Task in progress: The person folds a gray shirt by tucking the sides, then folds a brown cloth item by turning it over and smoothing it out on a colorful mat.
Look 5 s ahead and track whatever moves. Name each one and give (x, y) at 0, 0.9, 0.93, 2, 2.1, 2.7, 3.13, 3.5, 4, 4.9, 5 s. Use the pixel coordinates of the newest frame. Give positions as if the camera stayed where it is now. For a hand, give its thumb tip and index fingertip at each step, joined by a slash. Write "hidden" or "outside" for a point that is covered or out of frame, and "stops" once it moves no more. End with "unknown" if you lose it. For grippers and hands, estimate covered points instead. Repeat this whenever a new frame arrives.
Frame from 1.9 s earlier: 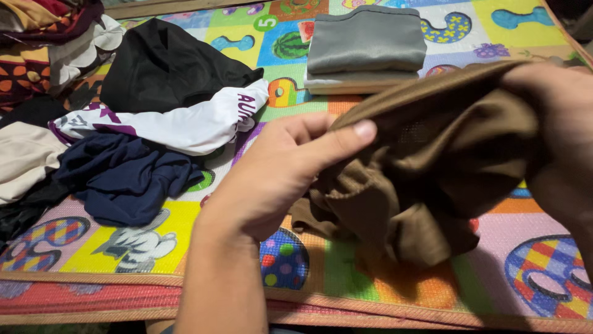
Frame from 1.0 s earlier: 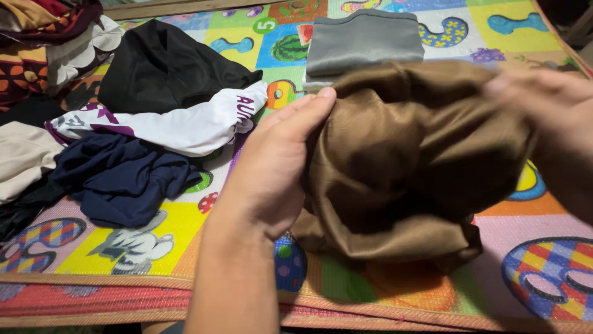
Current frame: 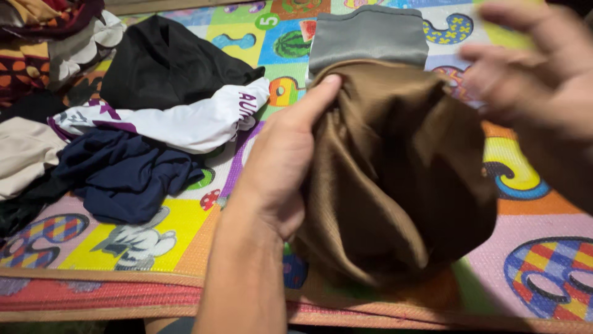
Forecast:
brown satin shirt: (398, 172) (381, 178) (377, 178) (367, 194) (371, 189) (401, 182) (389, 184) (374, 188) (379, 202) (366, 202) (356, 198)
left hand: (333, 76)/(374, 88) (308, 99)/(339, 95) (315, 97)/(344, 96) (301, 89)/(338, 89) (331, 77)/(374, 80) (395, 151)/(410, 141) (342, 97)/(370, 102) (284, 147)/(263, 156) (397, 125)/(392, 172) (334, 121)/(351, 111) (290, 98)/(321, 83)
right hand: (476, 81)/(485, 26) (464, 137)/(474, 48) (456, 147)/(461, 56) (406, 143)/(398, 142) (373, 176)/(373, 185) (410, 126)/(396, 113) (433, 117)/(396, 120) (479, 102)/(444, 98) (460, 96)/(420, 97) (405, 149)/(409, 119) (397, 168)/(397, 145)

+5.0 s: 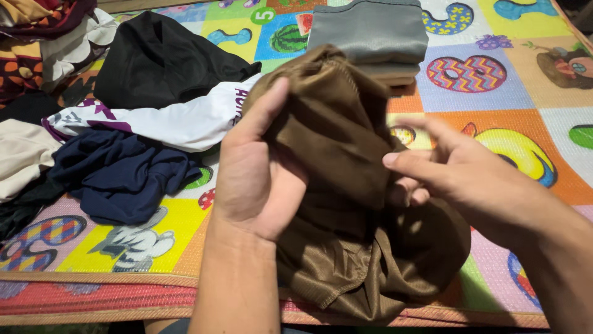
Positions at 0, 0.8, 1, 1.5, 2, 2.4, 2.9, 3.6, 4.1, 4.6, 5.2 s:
brown satin shirt: (357, 190) (387, 195) (368, 185) (363, 200) (374, 207) (375, 203) (364, 198) (377, 185) (364, 186) (353, 182) (358, 184)
left hand: (286, 85)/(318, 69) (391, 115)/(421, 120) (274, 88)/(310, 79) (236, 71)/(274, 72) (396, 169)/(368, 161) (338, 125)/(339, 132) (273, 96)/(293, 121) (341, 90)/(380, 84) (356, 123)/(332, 100) (336, 115)/(303, 85) (360, 123)/(344, 104)
right hand: (398, 160)/(398, 135) (403, 117)/(387, 124) (429, 114)/(403, 113) (447, 130)/(435, 122) (447, 86)/(407, 99) (435, 89)/(422, 86) (426, 142)/(462, 129) (378, 156)/(378, 163) (421, 129)/(411, 117) (434, 140)/(409, 119) (431, 145)/(410, 118)

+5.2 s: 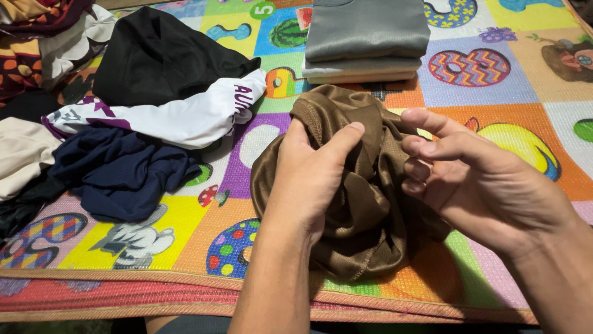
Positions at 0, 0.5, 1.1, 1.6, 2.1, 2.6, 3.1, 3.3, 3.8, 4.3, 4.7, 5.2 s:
brown satin shirt: (357, 186) (356, 186) (354, 170) (357, 178) (360, 164) (341, 165) (330, 171) (331, 172) (336, 174) (380, 184) (357, 208) (341, 170)
left hand: (358, 124)/(342, 104) (357, 114)/(353, 100) (359, 112)/(375, 98) (336, 124)/(341, 122) (297, 79)/(341, 78) (291, 93)/(316, 93) (199, 100)/(204, 87) (242, 100)/(209, 91) (240, 111)/(230, 101) (355, 134)/(352, 123) (301, 159)/(307, 166) (215, 96)/(249, 87)
right hand: (429, 147)/(408, 119) (403, 164)/(392, 150) (366, 112)/(330, 127) (378, 131)/(375, 116) (369, 142)/(331, 146) (406, 128)/(367, 125) (441, 149)/(435, 157) (447, 141)/(434, 150) (453, 145)/(454, 148) (484, 109)/(456, 120) (369, 179)/(377, 172) (420, 188)/(413, 147)

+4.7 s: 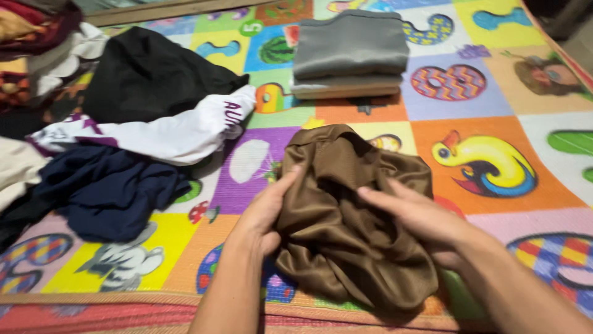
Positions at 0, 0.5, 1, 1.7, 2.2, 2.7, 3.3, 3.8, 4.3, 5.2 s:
brown satin shirt: (352, 218) (335, 182) (336, 199) (335, 213) (334, 217) (333, 215) (346, 143) (333, 139) (338, 153) (340, 160)
left hand: (295, 171)/(302, 178) (210, 113)/(244, 104) (260, 186)/(260, 203) (258, 181)/(263, 190) (213, 182)/(251, 180) (237, 136)/(272, 134) (95, 54)/(91, 31) (71, 19)/(61, 3) (73, 50)/(61, 34) (97, 78)/(91, 67)
right hand: (362, 190)/(371, 182) (412, 198)/(405, 157) (355, 188)/(355, 158) (323, 191)/(325, 184) (456, 165)/(478, 134) (384, 179)/(385, 168) outside (481, 51)/(489, 34) (465, 59)/(460, 61) (486, 55)/(467, 55)

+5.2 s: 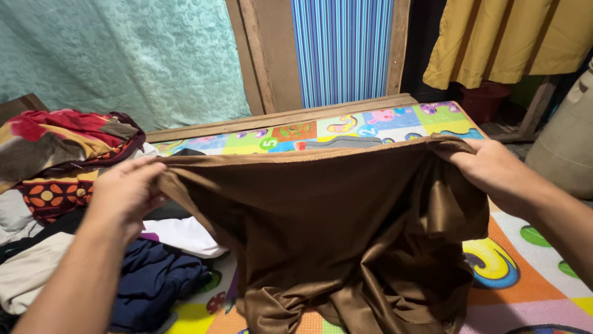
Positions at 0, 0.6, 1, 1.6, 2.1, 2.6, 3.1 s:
brown satin shirt: (338, 232) (343, 236) (341, 241) (336, 236) (351, 299) (357, 287) (358, 308)
left hand: (161, 169)/(158, 161) (157, 171)/(154, 160) (174, 192)/(185, 203) (147, 150)/(156, 152) (262, 271)/(248, 268) (212, 226)/(215, 222) (246, 251)/(234, 247)
right hand: (443, 153)/(432, 152) (459, 165)/(436, 148) (450, 161)/(441, 155) (451, 168)/(444, 164) (400, 267)/(403, 243) (455, 210)/(471, 191) (419, 244)/(432, 242)

